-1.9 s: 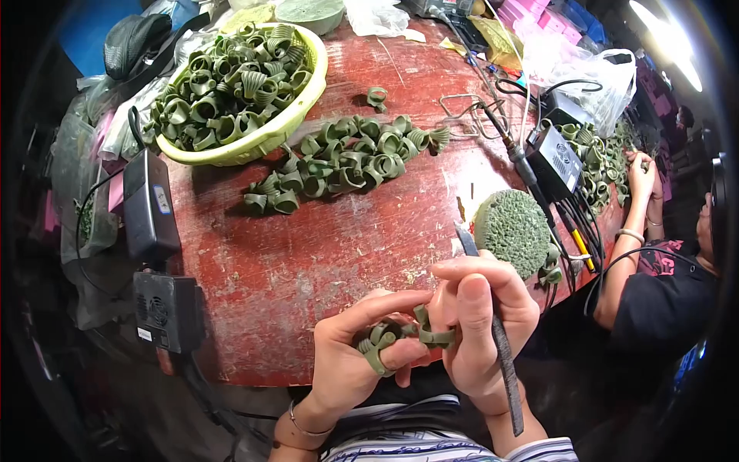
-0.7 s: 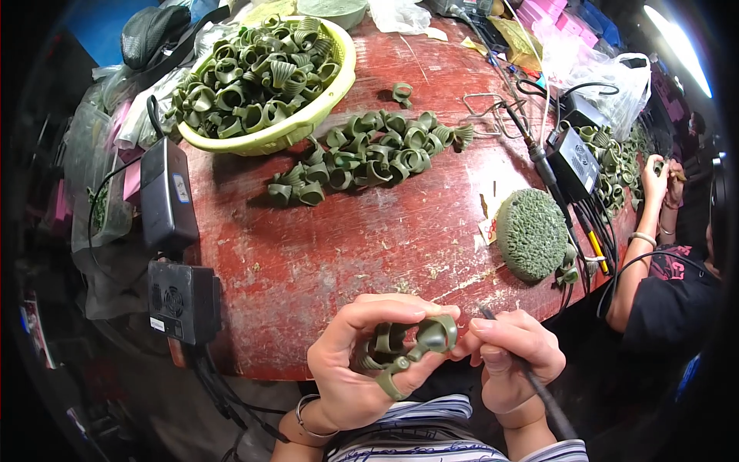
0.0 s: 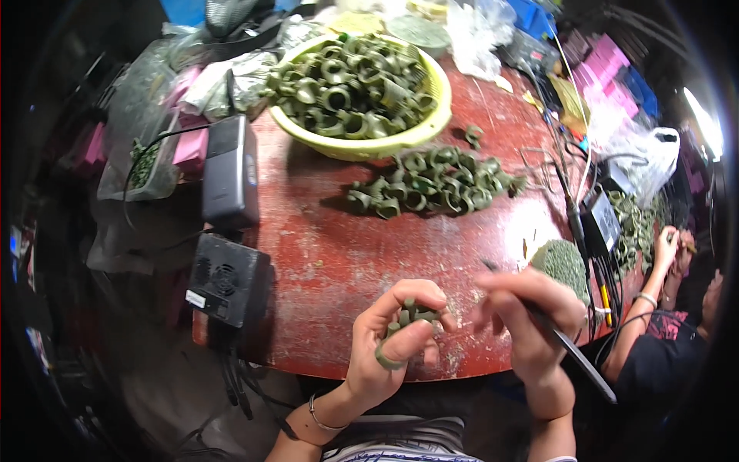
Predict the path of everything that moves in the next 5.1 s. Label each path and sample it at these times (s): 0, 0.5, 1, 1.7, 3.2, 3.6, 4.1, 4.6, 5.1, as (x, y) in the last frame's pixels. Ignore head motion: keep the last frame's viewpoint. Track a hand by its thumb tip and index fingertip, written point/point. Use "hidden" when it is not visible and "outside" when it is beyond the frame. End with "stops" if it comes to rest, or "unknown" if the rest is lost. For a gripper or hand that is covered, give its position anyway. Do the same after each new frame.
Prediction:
flat metal scraping knife: (557, 333) (483, 307) (568, 386) (552, 403) (575, 366) (573, 360) (571, 387) (568, 380) (448, 240)
bunch of green wax rings: (410, 321) (383, 338) (390, 350) (389, 354) (370, 371) (368, 369) (396, 363) (386, 356) (400, 333)
green wax ring: hidden (425, 258) (432, 343) (430, 344) (438, 362) (436, 356) (452, 343) (436, 340) hidden
left hand: (433, 328)/(443, 301) (412, 324)/(412, 293) (441, 376)/(438, 313) (444, 367)/(439, 310) (448, 354)/(445, 327) (428, 348)/(443, 314) (439, 339)/(457, 311) (441, 334)/(433, 311) (409, 311)/(417, 283)
right hand: (488, 301)/(483, 279) (442, 260)/(442, 244) (498, 369)/(497, 327) (479, 408)/(474, 376) (497, 365)/(490, 345) (483, 377)/(483, 352) (507, 386)/(493, 359) (496, 350)/(491, 325) (438, 216)/(443, 200)

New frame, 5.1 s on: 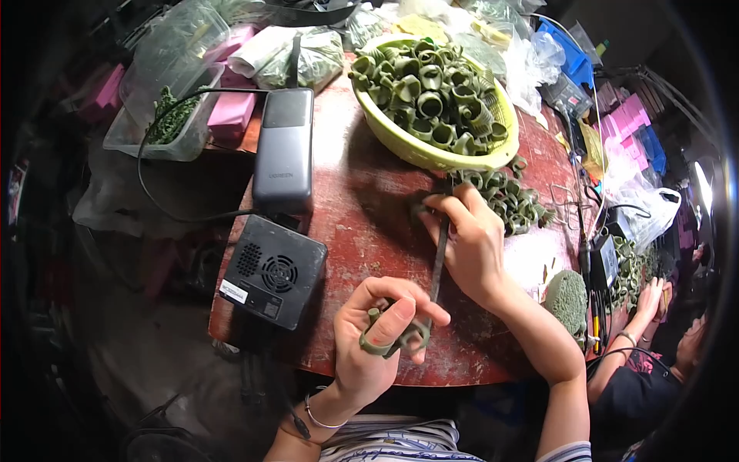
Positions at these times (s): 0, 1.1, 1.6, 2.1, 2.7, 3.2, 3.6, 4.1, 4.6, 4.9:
flat metal scraping knife: (442, 240) (524, 384) (547, 369) (527, 394) (523, 376) (489, 359) (528, 339) (491, 396) (516, 390) (517, 394)
bunch of green wax rings: (395, 331) (378, 352) (389, 350) (384, 358) (390, 360) (403, 346) (370, 339) (326, 369) (350, 375) (355, 373)
green wax ring: (420, 204) (412, 337) (421, 329) (420, 333) (434, 339) (437, 324) (404, 323) (367, 362) (386, 371) (391, 362)
left hand: (404, 310)/(411, 283) (396, 367)/(420, 306) (405, 352)/(431, 297) (416, 353)/(407, 315) (444, 361)/(439, 335) (428, 332)/(423, 291) (394, 327)/(405, 302) (358, 362)/(382, 336) (378, 360)/(391, 359) (385, 358)/(401, 358)
right hand: (432, 217)/(437, 202) (453, 363)/(452, 344) (480, 360)/(478, 339) (476, 382)/(466, 351) (482, 340)/(477, 317) (444, 353)/(466, 329) (502, 332)/(502, 285) (439, 386)/(438, 359) (448, 396)/(438, 375) (461, 390)/(454, 365)

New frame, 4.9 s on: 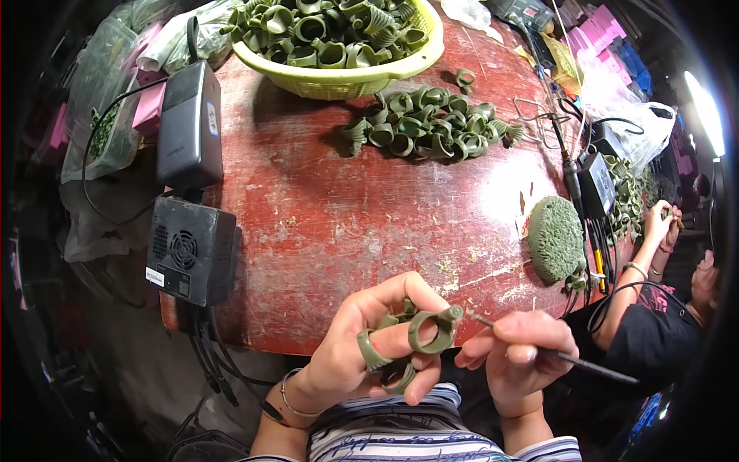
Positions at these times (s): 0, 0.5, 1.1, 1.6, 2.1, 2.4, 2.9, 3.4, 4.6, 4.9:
flat metal scraping knife: (557, 355) (557, 364) (555, 368) (552, 372) (561, 346) (482, 220) (491, 351) (573, 370) (529, 370) (503, 285)
bunch of green wax rings: (393, 344) (395, 345) (399, 343) (402, 342) (388, 346) (388, 315) (418, 307) (428, 338) (420, 336) (385, 294)
green wax ring: (433, 330) (435, 332) (443, 323) (448, 326) (436, 331) hidden hidden hidden hidden hidden
green wax ring: hidden hidden hidden hidden hidden hidden (456, 296) (469, 331) (476, 325) (412, 290)
left hand: (430, 325)/(440, 326) (433, 320)/(435, 320) (440, 323)/(443, 303) (438, 325)/(445, 306) (435, 347)/(437, 283) (369, 287)/(410, 267) (458, 323)/(450, 260) (478, 359)/(476, 300) (473, 338)/(473, 299) (416, 300)/(415, 254)
right hand: (503, 355)/(493, 332) (493, 350)/(489, 332) (488, 349)/(495, 325) (488, 343)/(495, 315) (512, 311)/(505, 290) (452, 171)/(465, 152) (468, 321)/(474, 292) (500, 363)/(504, 335) (474, 345)/(491, 324) (463, 228)/(461, 202)

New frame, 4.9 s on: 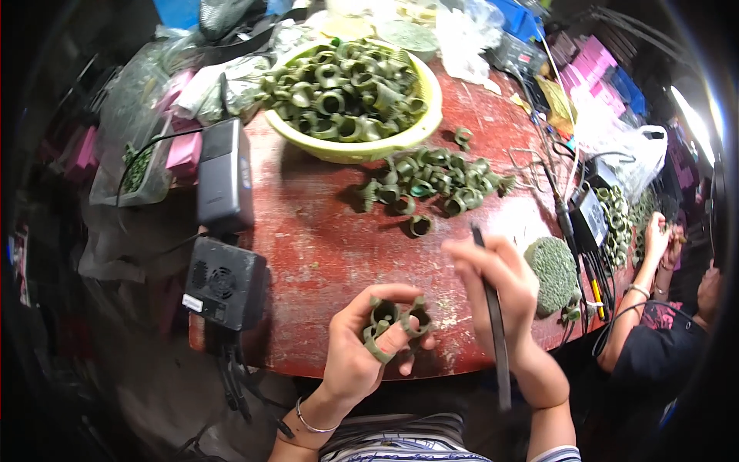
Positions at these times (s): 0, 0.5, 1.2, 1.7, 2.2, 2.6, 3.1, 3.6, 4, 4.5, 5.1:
flat metal scraping knife: (494, 315) (514, 330) (555, 384) (523, 361) (517, 291) (474, 301) (535, 350) (549, 363) (556, 369) (522, 403) (522, 394)
bunch of green wax rings: (395, 323) (374, 325) (410, 367) (420, 359) (392, 331) (386, 347) (405, 348) (414, 351) (417, 346) (426, 351) (429, 351)
green wax ring: (420, 225) (442, 298) (451, 358) (463, 347) (414, 319) (419, 349) (436, 364) (433, 363) (431, 360) (442, 368) (445, 362)
green wax ring: hidden hidden hidden hidden hidden (443, 255) (471, 334) (457, 340) (458, 336) (467, 342) (467, 335)
left hand: (420, 327)/(420, 292) (425, 327)/(408, 284) (459, 376)/(453, 333) (460, 359)/(456, 320) (423, 317)/(427, 295) (432, 343)/(426, 322) (461, 362)/(447, 319) (457, 362)/(454, 315) (445, 356)/(459, 315) (458, 360)/(464, 316) (459, 351)/(470, 320)
right hand: (460, 270)/(458, 248) (451, 291)/(450, 293) (508, 388)/(489, 358) (478, 343)/(484, 320) (478, 240)/(483, 222) (456, 258)/(464, 246) (478, 344)/(480, 340) (493, 365)/(502, 330) (506, 366)/(494, 343) (485, 391)/(480, 375) (466, 380)/(476, 352)

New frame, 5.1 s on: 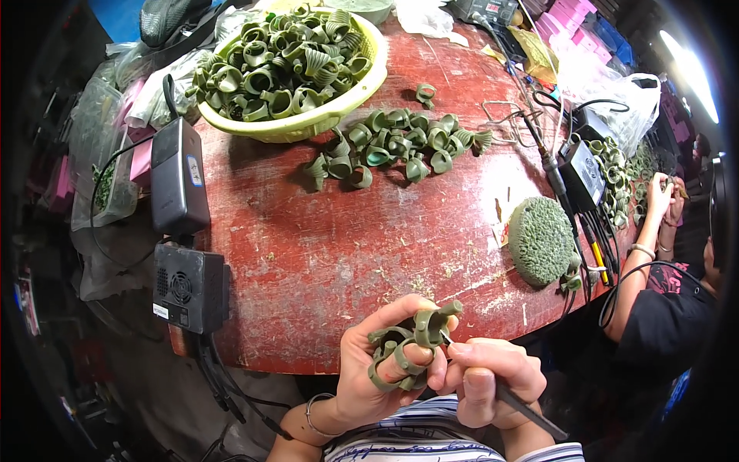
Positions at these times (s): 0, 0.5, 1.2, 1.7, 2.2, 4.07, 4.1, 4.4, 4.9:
flat metal scraping knife: (505, 393) (505, 408) (528, 347) (501, 290) (524, 315) (550, 343) (549, 341) (555, 329) (558, 329)
bunch of green wax rings: (389, 346) (387, 355) (407, 320) hidden hidden hidden hidden hidden hidden
green wax ring: (410, 358) (406, 370) (433, 323) (441, 304) (448, 285) (395, 348) (396, 346) (399, 348) (406, 347)
green wax ring: (433, 326) (428, 337) (476, 282) (453, 228) (492, 247) (436, 324) (437, 320) (439, 325) (450, 328)
left hand: (419, 348)/(439, 305) (414, 367)/(418, 310) (452, 310)/(442, 272) (322, 49)/(300, 21) (475, 266)/(461, 224) (416, 318)/(449, 306) (416, 315)/(448, 303) (419, 326)/(448, 296) (436, 319)/(458, 304)
right hand: (441, 374)/(443, 347) (454, 392)/(461, 366) (471, 306)/(482, 293) (453, 244)/(465, 236) (482, 270)/(494, 252) (472, 349)/(472, 324) (474, 345)/(474, 321) (495, 353)/(481, 332) (519, 347)/(493, 331)

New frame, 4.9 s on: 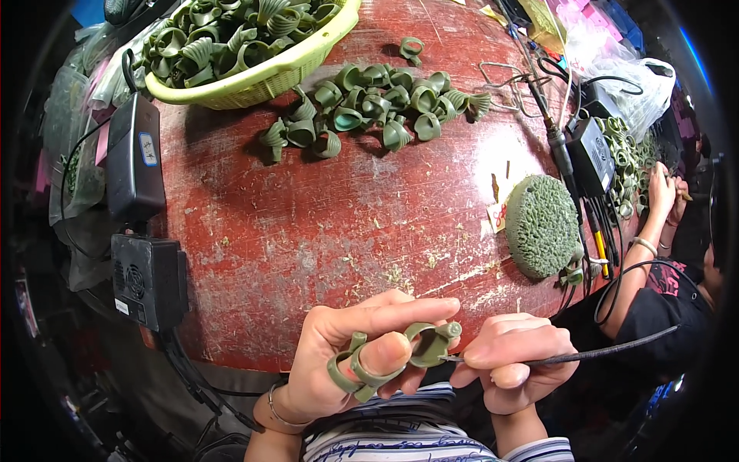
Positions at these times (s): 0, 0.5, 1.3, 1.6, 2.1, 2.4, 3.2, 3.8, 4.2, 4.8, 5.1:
flat metal scraping knife: (563, 358) (561, 375) (511, 363) (499, 387) (545, 387) (579, 356) (521, 241) (495, 341) (582, 382) (531, 356) (509, 352)
green wax ring: (373, 365) (376, 353) (409, 366) (410, 366) (400, 371) (403, 375) (373, 329) (376, 343) (390, 361) (411, 363) (411, 347)
green wax ring: (430, 344) (434, 341) (441, 334) (438, 328) (430, 359) (437, 371) (377, 282) (354, 317) (369, 342) (379, 331) (384, 326)
green wax ring: hidden hidden hidden hidden hidden hidden hidden (426, 309) (436, 332) (447, 334) (457, 327)
left hand: (409, 343)/(443, 307) (412, 318)/(448, 314) (443, 357)/(444, 282) (438, 358)/(430, 292) (439, 359)/(431, 325) (437, 374)/(449, 339) (400, 314)/(391, 226) (398, 338)/(403, 256) (421, 365)/(435, 289) (434, 362)/(454, 290) (434, 347)/(422, 260)
right hand: (514, 384)/(484, 345) (474, 382)/(478, 347) (452, 339)/(465, 314) (435, 359)/(465, 341) (499, 380)/(498, 352) (502, 389)/(495, 359) (454, 166)/(448, 147) (447, 300)/(436, 265) (513, 378)/(525, 328) (464, 344)/(487, 299) (458, 325)/(463, 285)

